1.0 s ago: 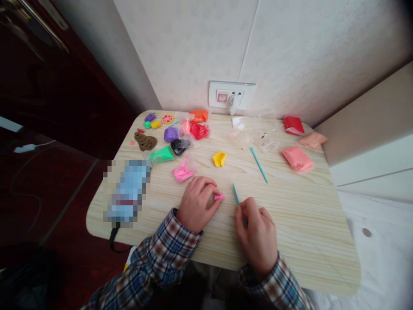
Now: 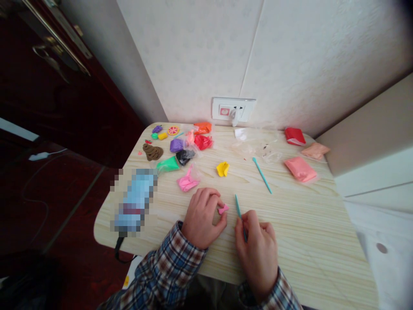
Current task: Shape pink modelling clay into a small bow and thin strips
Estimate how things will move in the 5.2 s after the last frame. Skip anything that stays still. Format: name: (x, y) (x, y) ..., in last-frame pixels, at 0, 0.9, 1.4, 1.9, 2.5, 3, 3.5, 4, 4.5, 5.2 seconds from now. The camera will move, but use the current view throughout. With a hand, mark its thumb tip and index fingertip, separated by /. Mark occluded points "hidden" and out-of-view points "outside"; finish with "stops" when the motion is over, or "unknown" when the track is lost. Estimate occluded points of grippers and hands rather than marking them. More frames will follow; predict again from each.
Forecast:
small pink clay bow: (223, 209) (224, 207) (223, 207) (223, 206) (224, 207) (227, 206) (233, 209) stops
teal plastic clay knife: (239, 213) (247, 214) (235, 215) (251, 214) (250, 216) (249, 216) (249, 217) (247, 217) (238, 213) (253, 212)
left hand: (222, 211)/(224, 208) (226, 208)/(225, 208) (223, 206)/(224, 208) (227, 212)/(224, 207) (228, 215)/(220, 210) (230, 210)/(226, 203) (231, 212)/(234, 207) stops
right hand: (238, 220)/(237, 230) (247, 220)/(247, 228) (237, 222)/(234, 232) (250, 219)/(250, 225) (249, 221)/(250, 227) (249, 222)/(250, 227) (249, 222)/(249, 229) (248, 222)/(245, 229) (242, 219)/(239, 226) (252, 218)/(253, 223)

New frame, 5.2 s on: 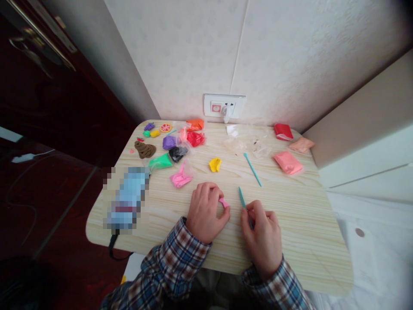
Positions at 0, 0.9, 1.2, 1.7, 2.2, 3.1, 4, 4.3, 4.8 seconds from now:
teal plastic clay knife: (244, 205) (242, 206) (240, 208) (231, 209) (248, 207) (240, 210) (245, 205) (246, 206) (241, 205)
left hand: (224, 205)/(224, 200) (217, 208)/(225, 192) (222, 203)/(222, 202) (224, 203)/(222, 203) (226, 209)/(227, 204) (222, 205)/(223, 203) (219, 204)/(222, 203) (221, 205)/(222, 206) (221, 203)/(223, 203)
right hand: (244, 210)/(244, 215) (243, 211)/(242, 218) (239, 213)/(238, 220) (233, 213)/(231, 222) (249, 214)/(249, 218) (242, 215)/(241, 219) (247, 211)/(247, 216) (246, 211)/(247, 215) (246, 211)/(244, 214)

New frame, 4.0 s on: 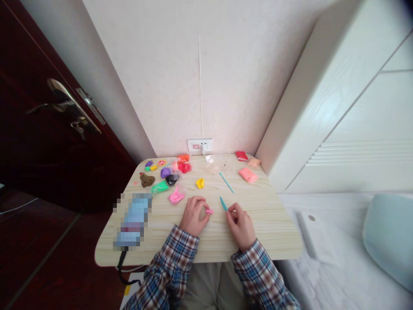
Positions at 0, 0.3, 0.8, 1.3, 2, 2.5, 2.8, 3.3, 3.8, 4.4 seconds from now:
teal plastic clay knife: (225, 208) (226, 208) (223, 209) (226, 210) (215, 212) (215, 211) (216, 212) (228, 208) (228, 210) (220, 212)
left hand: (208, 213)/(210, 211) (209, 212)/(209, 212) (209, 210)/(210, 210) (209, 209)/(209, 209) (211, 210)/(211, 209) (212, 210)/(211, 209) (213, 210)/(210, 209) (215, 205)/(214, 205) stops
right hand: (227, 211)/(228, 216) (227, 212)/(228, 215) (227, 213)/(227, 216) (228, 213)/(227, 216) (218, 215)/(215, 213) (217, 215)/(214, 214) (217, 214)/(215, 213) (229, 210)/(229, 210) (230, 214)/(228, 210) (223, 216)/(222, 214)

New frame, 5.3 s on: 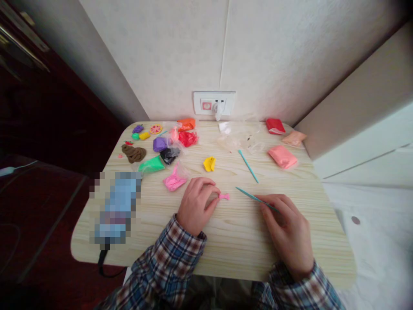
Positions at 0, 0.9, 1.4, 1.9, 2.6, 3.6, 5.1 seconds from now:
teal plastic clay knife: (254, 197) (252, 197) (247, 200) stops
left hand: (218, 196)/(220, 195) (222, 201)/(226, 192) (224, 200)/(223, 196) stops
right hand: (263, 205)/(255, 201) (259, 200)/(252, 197) (255, 204)/(248, 200) (255, 205)/(247, 201) (257, 206)/(247, 202) (258, 204)/(249, 201) (254, 205)/(247, 201)

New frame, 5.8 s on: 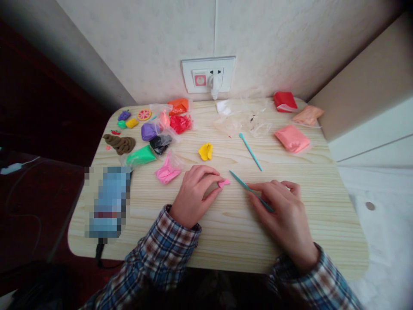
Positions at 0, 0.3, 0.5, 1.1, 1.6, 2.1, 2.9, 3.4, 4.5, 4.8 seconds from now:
left hand: (221, 187)/(225, 182) (226, 183)/(225, 183) (225, 182)/(225, 183) (226, 183)/(228, 182) (228, 182)/(227, 181) (227, 183)/(226, 181) (225, 187)/(227, 179) (225, 185)/(224, 179) (225, 187)/(225, 178) (217, 182)/(226, 173)
right hand: (251, 194)/(247, 194) (248, 197)/(244, 197) (245, 199)/(240, 199) (252, 194)/(248, 194) (246, 197)/(242, 198) (245, 199)/(240, 200) (252, 196)/(248, 195) (245, 199)/(241, 200) (250, 195)/(245, 194) (253, 194)/(248, 194)

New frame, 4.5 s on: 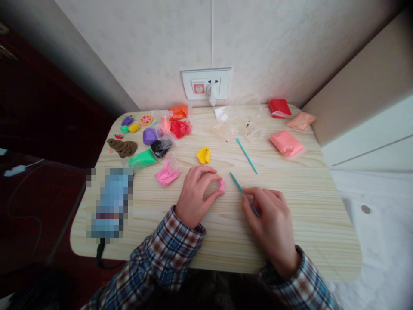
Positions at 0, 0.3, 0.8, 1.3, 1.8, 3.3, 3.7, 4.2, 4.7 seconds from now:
teal plastic clay knife: (244, 192) (247, 191) (240, 194) (234, 196) (247, 185) (240, 185) (239, 186) (243, 183) (243, 184)
left hand: (222, 189)/(222, 180) (214, 185)/(223, 176) (216, 182)/(215, 182) (218, 183)/(216, 183) (215, 181)/(219, 171) (217, 186)/(217, 180) (216, 186)/(215, 180) (219, 190)/(216, 175) (217, 187)/(216, 173)
right hand: (245, 197)/(241, 197) (249, 196)/(244, 197) (242, 200)/(236, 198) (236, 199)/(232, 202) (249, 191)/(244, 189) (249, 187)/(239, 185) (249, 189)/(239, 187) (252, 187)/(243, 184) (249, 187)/(241, 184)

